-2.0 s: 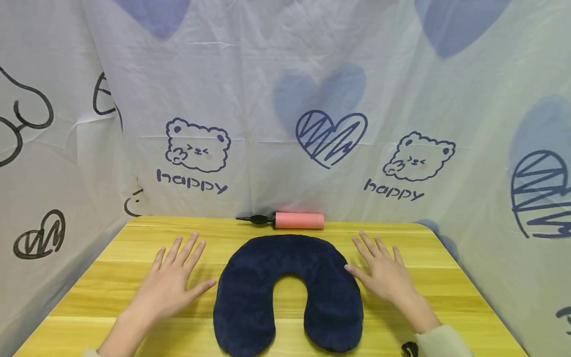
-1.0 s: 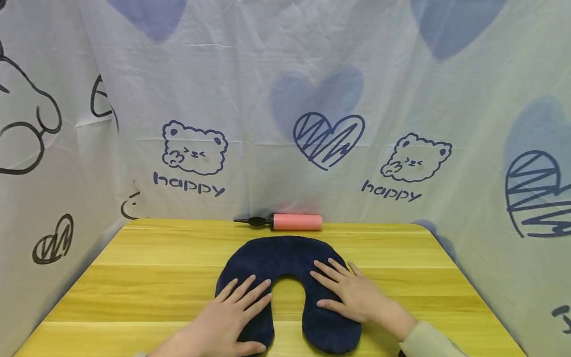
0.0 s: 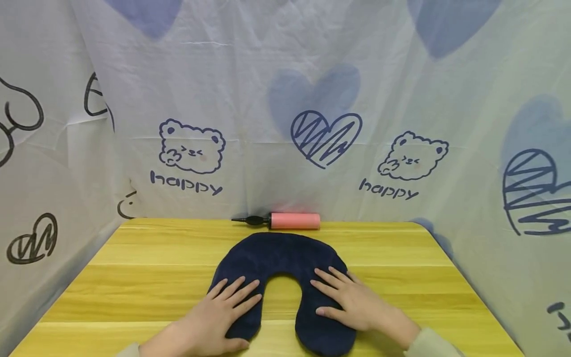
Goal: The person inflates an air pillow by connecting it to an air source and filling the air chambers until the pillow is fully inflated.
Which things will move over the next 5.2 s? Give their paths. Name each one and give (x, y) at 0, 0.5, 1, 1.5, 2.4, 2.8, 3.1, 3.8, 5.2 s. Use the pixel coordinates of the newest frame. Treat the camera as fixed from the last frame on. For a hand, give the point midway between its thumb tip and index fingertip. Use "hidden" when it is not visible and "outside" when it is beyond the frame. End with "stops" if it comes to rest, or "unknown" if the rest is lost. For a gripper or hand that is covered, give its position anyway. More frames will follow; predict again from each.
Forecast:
left hand: (258, 311) (237, 291) (223, 271) (220, 252) (225, 234) (224, 235) (235, 232) (272, 246) (294, 304)
right hand: (310, 289) (308, 302) (296, 320) (275, 336) (246, 333) (247, 324) (256, 303) (305, 274) (301, 316)

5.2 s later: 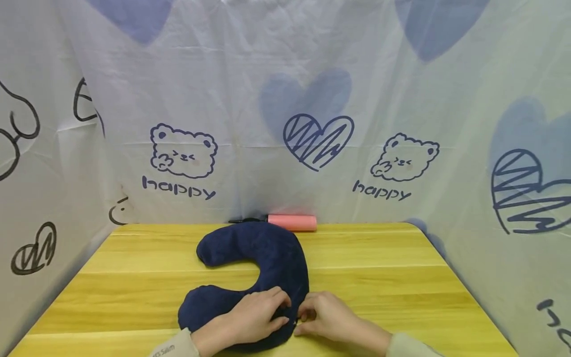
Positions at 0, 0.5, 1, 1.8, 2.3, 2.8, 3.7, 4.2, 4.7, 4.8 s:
left hand: (288, 308) (285, 308) (287, 312) (283, 319) (282, 321) (281, 322) (284, 317) stops
right hand: (294, 320) (290, 316) (293, 317) (295, 314) (299, 309) (304, 301) (310, 293) (312, 284) (313, 277) (312, 274)

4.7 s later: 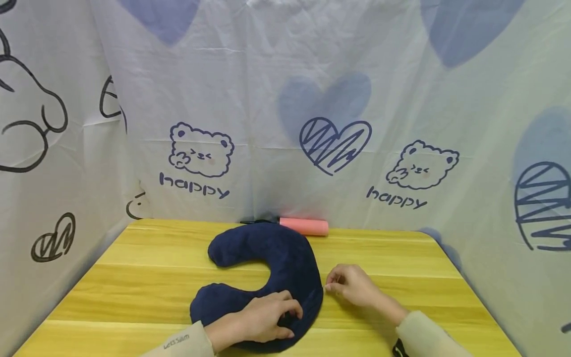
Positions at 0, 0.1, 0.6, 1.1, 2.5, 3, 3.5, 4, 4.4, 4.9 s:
right hand: (323, 281) (323, 279) (322, 271) (320, 263) (311, 241) (308, 237) (304, 234) (304, 233) (306, 236) (315, 243)

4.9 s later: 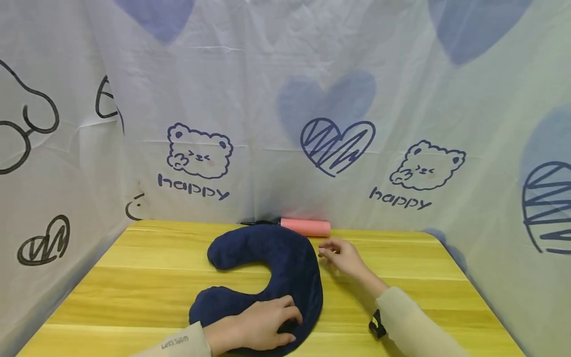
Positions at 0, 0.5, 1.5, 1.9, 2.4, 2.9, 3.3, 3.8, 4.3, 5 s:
navy U-shaped inflatable neck pillow: (294, 267) (293, 267) (295, 272) (294, 269) (293, 271) (292, 276) stops
left hand: (297, 325) (303, 287) (315, 269) (312, 270) (307, 268) (301, 268) (285, 266) (283, 270) stops
right hand: (316, 245) (322, 262) (317, 283) (316, 282) (316, 282) (317, 286) (321, 291) (318, 278) (299, 267) (296, 275)

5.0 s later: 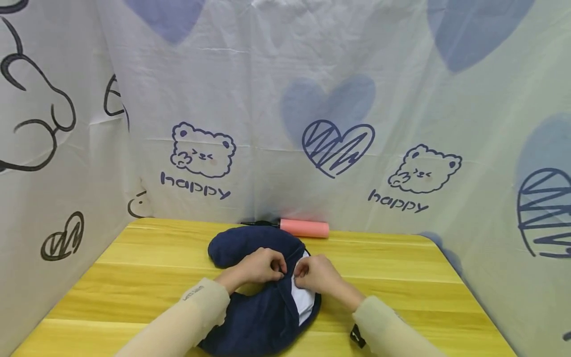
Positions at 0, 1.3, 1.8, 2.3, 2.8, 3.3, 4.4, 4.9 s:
navy U-shaped inflatable neck pillow: (289, 277) (280, 276) stops
right hand: (295, 274) (286, 260) (283, 261) (283, 262) (284, 261) (286, 260) (290, 254) (291, 254)

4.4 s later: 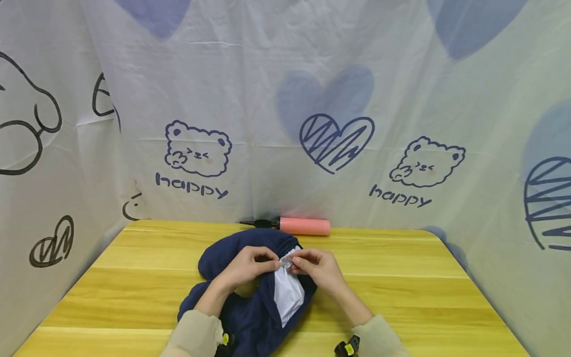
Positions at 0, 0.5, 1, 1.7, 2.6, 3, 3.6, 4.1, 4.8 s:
pink hand pump with black nozzle: (292, 225) (292, 225) (292, 225) (292, 225) (292, 226) (293, 226) (299, 228) (304, 230) (325, 230)
right hand: (290, 253) (292, 253) (301, 241) (298, 215) (292, 217) (289, 224) (295, 225) (300, 226) (322, 225)

